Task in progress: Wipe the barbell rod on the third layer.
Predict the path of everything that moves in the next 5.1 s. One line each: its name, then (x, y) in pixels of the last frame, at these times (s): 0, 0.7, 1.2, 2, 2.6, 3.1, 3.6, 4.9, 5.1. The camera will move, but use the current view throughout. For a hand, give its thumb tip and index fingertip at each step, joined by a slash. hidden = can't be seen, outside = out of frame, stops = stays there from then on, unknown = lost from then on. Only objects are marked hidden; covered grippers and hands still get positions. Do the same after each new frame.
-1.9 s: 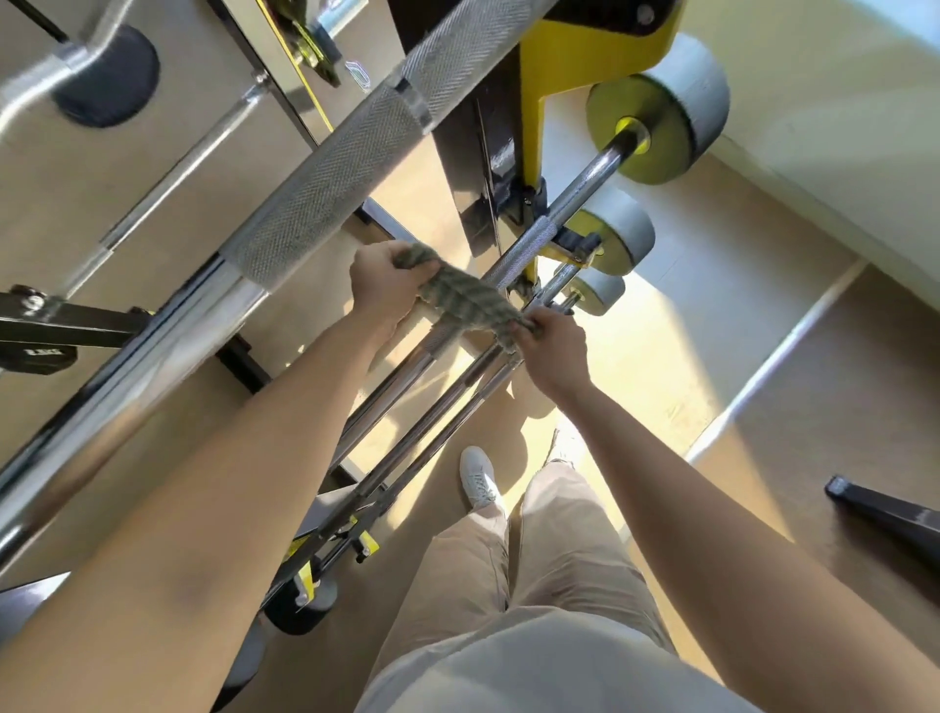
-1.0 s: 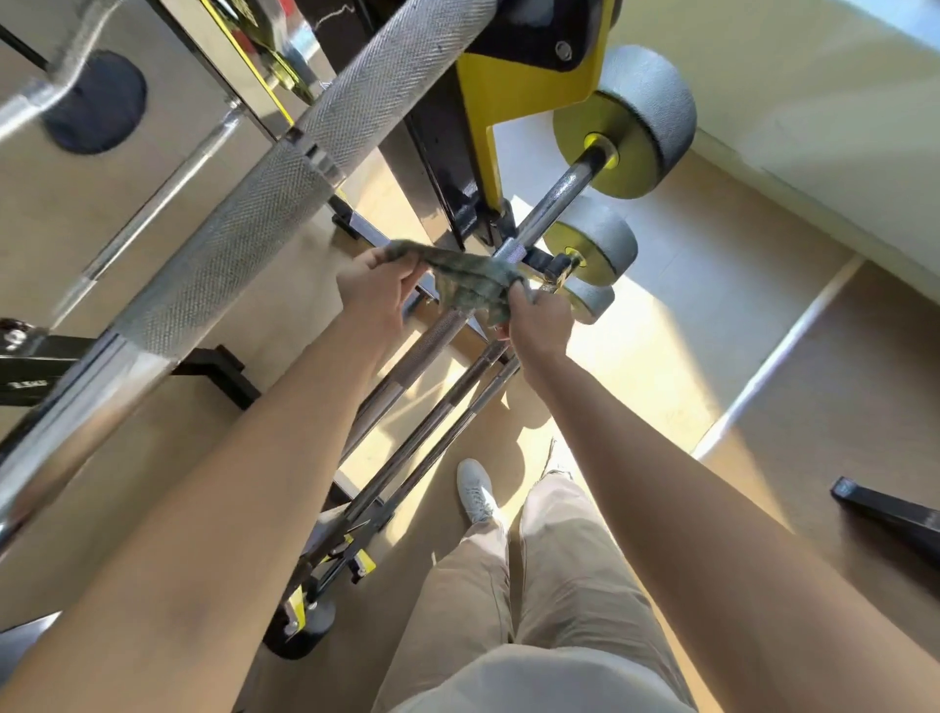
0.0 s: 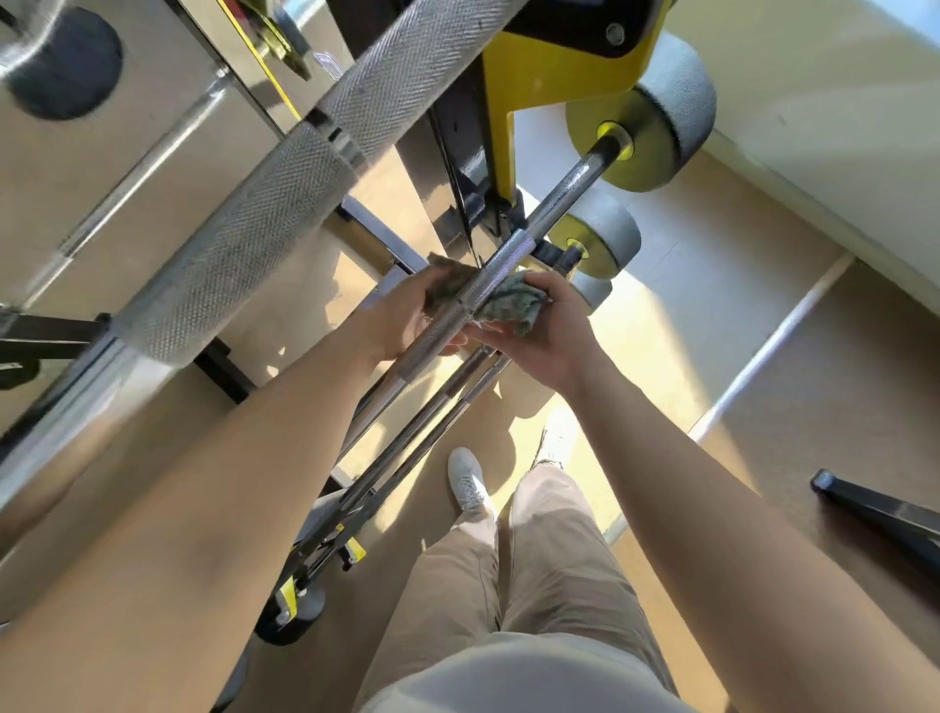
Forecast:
green striped cleaning cloth: (502, 298) (518, 284) (528, 277) (466, 245) (452, 269) (428, 300) (448, 350) (403, 337) (403, 334)
left hand: (459, 271)/(471, 304) (475, 262)/(472, 257) (541, 196)/(521, 218) (450, 223)/(458, 203) (429, 244)/(431, 242) (399, 279)/(406, 273) (408, 321)/(417, 311) (397, 321)/(402, 312) (380, 284)/(390, 280)
right hand: (511, 280)/(484, 286) (566, 279)/(555, 297) (547, 278)/(535, 305) (507, 285)/(492, 311) (516, 298)/(503, 319) (495, 335)/(486, 355) (475, 356)/(465, 362) (425, 297)/(424, 316) (420, 368)/(415, 352)

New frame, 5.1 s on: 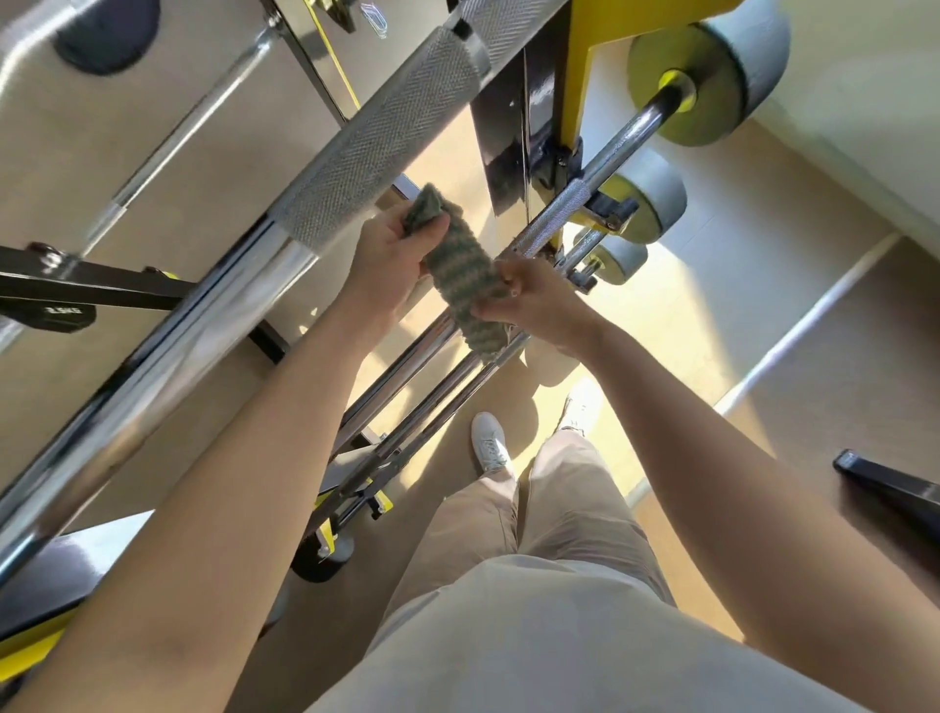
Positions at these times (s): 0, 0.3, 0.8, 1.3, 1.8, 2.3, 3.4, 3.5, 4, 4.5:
green striped cleaning cloth: (463, 276) (443, 291) (475, 257) (507, 243) (535, 229) (482, 294) (263, 505) (285, 519) (263, 512) (208, 579)
left hand: (445, 225)/(455, 221) (395, 240)/(396, 245) (430, 210)/(429, 223) (465, 201)/(463, 200) (487, 206)/(479, 199) (417, 315)/(426, 303) (303, 536)/(293, 547) (298, 533)/(291, 541) (278, 510)/(267, 503) (189, 598)/(203, 599)
right hand: (477, 310)/(471, 295) (487, 319)/(481, 333) (520, 282)/(513, 306) (558, 263)/(546, 273) (588, 243)/(574, 254) (555, 292)/(543, 297) (235, 461)/(206, 439) (246, 486)/(216, 465) (264, 505)/(274, 506) (167, 594)/(172, 591)

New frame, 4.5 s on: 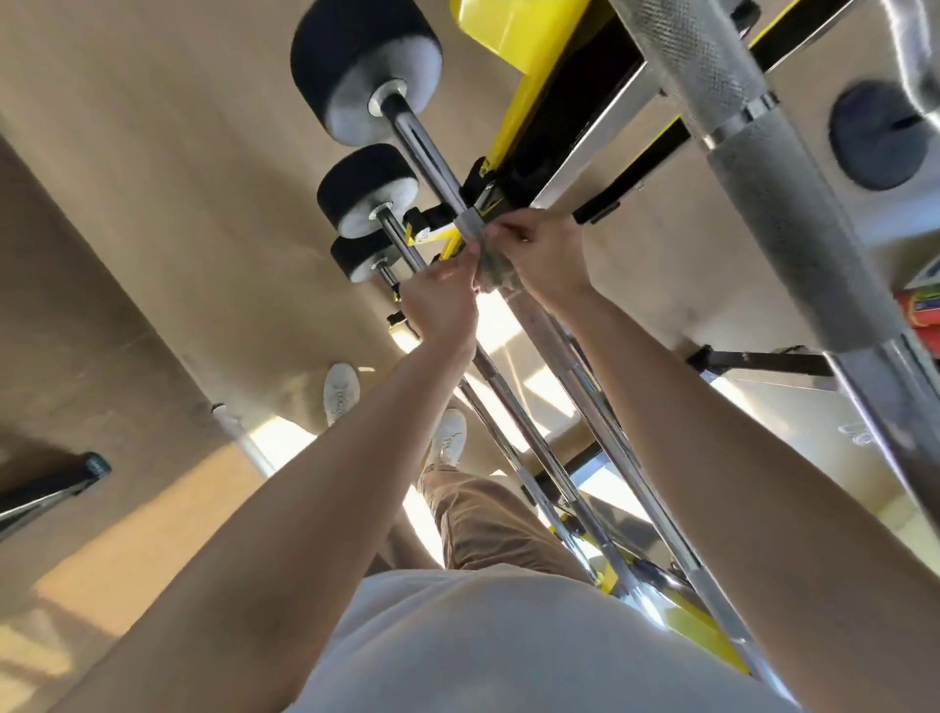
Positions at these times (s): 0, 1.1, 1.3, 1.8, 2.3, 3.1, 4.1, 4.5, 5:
green striped cleaning cloth: (493, 269) (531, 328) (518, 311) (468, 216) (482, 251) (531, 330) (586, 398) (558, 345) (559, 338)
left hand: (478, 244)/(479, 264) (534, 359)/(534, 360) (530, 335)/(537, 341) (473, 235)/(487, 242) (489, 276)/(496, 284) (534, 340)/(542, 347) (565, 422)/(551, 425) (530, 372)/(521, 361) (527, 362)/(528, 355)
right hand: (493, 228)/(487, 225) (568, 348)/(572, 338) (535, 327)/(537, 339) (487, 231)/(487, 254) (504, 267)/(497, 281) (556, 340)/(542, 341) (617, 392)/(616, 386) (596, 316)/(595, 301) (599, 311)/(597, 301)

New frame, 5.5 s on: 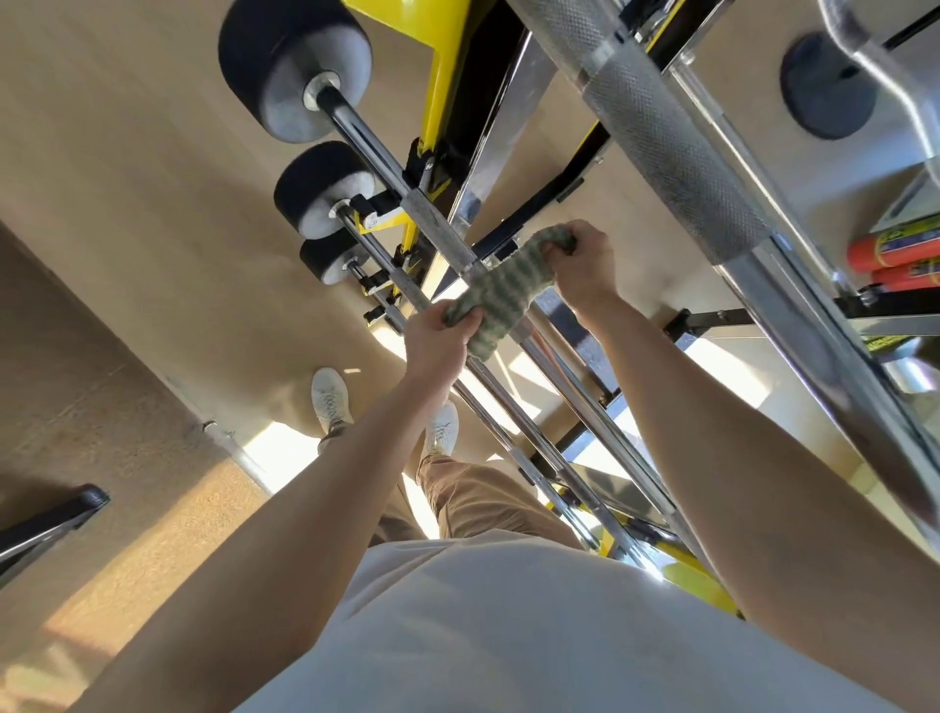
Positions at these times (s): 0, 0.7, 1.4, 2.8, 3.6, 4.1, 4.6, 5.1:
green striped cleaning cloth: (507, 291) (450, 283) (469, 251) (476, 254) (600, 219) (512, 296) (500, 336) (472, 297)
left hand: (477, 316)/(480, 316) (417, 307)/(421, 304) (431, 268)/(433, 255) (439, 273)/(446, 273) (445, 311)/(458, 310) (471, 331)/(483, 323) (503, 361)/(497, 345) (471, 301)/(470, 294)
right hand: (555, 250)/(547, 240) (492, 249)/(487, 247) (525, 219)/(518, 218) (540, 238)/(531, 241) (601, 217)/(602, 236) (531, 271)/(521, 268) (541, 294)/(540, 296) (520, 266)/(512, 266)

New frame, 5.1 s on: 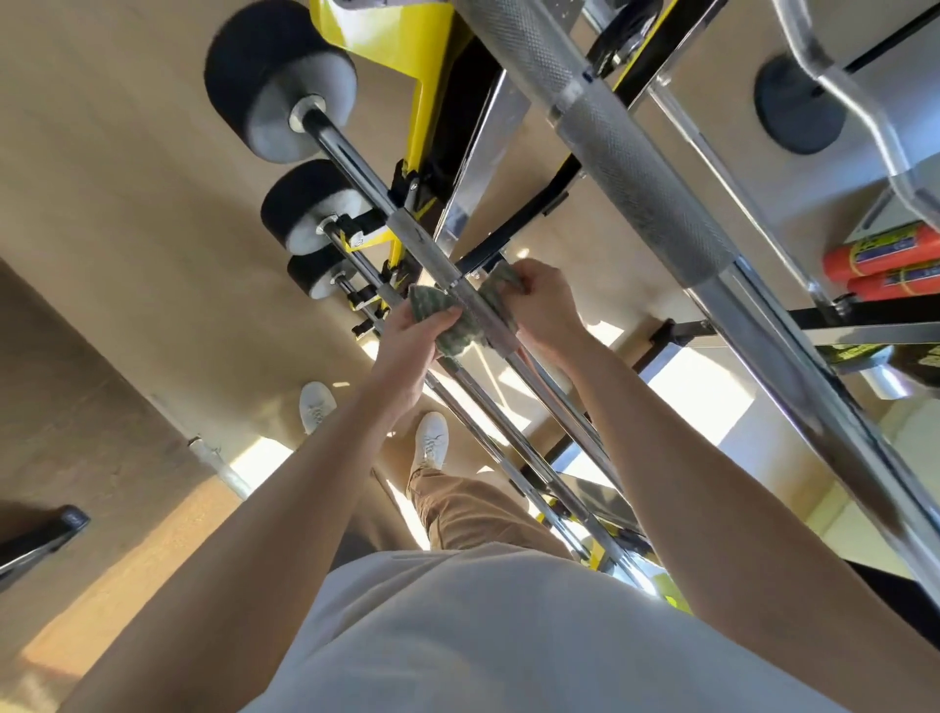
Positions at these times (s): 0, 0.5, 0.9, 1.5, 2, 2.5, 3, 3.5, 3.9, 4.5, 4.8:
green striped cleaning cloth: (458, 313) (441, 282) (406, 255) (406, 220) (398, 219) (436, 253) (428, 260) (434, 233) (433, 298) (431, 277) (495, 227)
left hand: (457, 318)/(456, 311) (431, 298)/(429, 286) (388, 253)/(395, 257) (389, 244)/(398, 243) (397, 218)/(409, 218) (416, 283)/(415, 297) (405, 267)/(410, 266) (428, 242)/(430, 232) (405, 276)/(408, 282) (406, 266)/(422, 269) (397, 250)/(406, 250)
right hand: (505, 282)/(497, 282) (476, 234)/(476, 236) (450, 221)/(443, 214) (439, 190)/(421, 176) (419, 213)/(416, 222) (480, 243)/(472, 243) (461, 218)/(454, 212) (463, 257)/(461, 258) (476, 271)/(472, 253) (429, 298)/(429, 261) (500, 240)/(492, 211)

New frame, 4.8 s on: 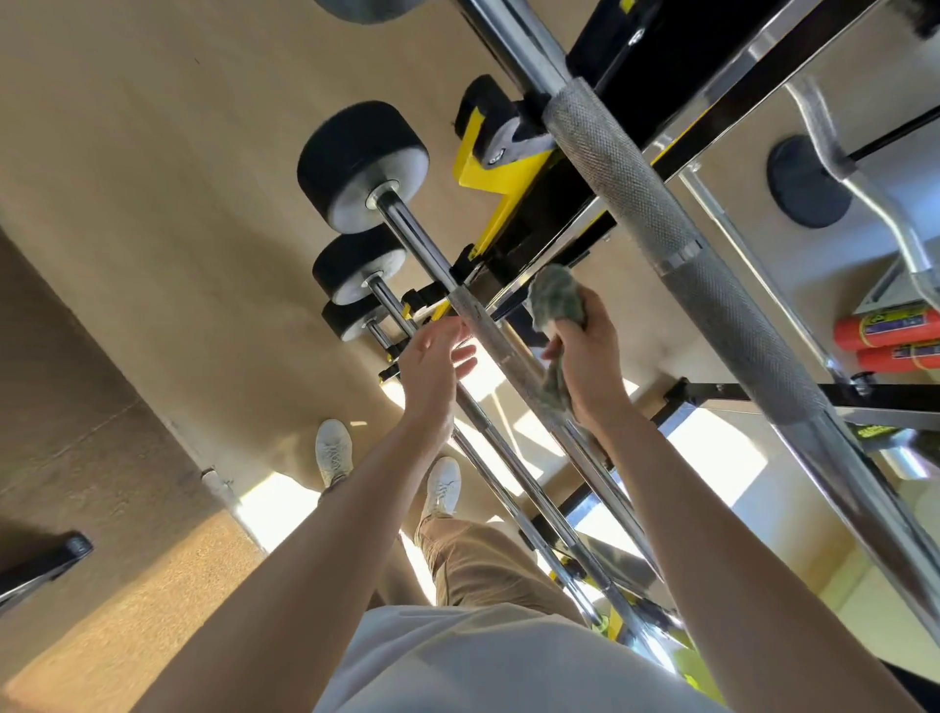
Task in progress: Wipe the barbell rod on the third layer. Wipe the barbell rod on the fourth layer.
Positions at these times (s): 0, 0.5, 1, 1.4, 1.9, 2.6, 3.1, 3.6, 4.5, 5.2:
green striped cleaning cloth: (554, 312) (476, 297) (463, 300) (454, 292) (459, 369) (517, 341) (491, 317) (492, 321) (483, 287) (509, 336)
left hand: (461, 327)/(468, 326) (482, 313)/(471, 322) (467, 310)/(477, 323) (475, 298)/(488, 312) (452, 364)/(463, 351) (510, 363)/(505, 363) (482, 333)/(481, 329) (478, 322)/(478, 319) (478, 308)/(479, 297) (508, 343)/(502, 339)
right hand: (558, 324)/(551, 297) (504, 381)/(510, 356) (521, 403)/(532, 414) (526, 393)/(537, 407) (525, 390)/(534, 406) (525, 426)/(545, 441) (545, 419)/(550, 434) (551, 409)/(556, 427) (537, 431)/(548, 430) (543, 428)/(556, 438)

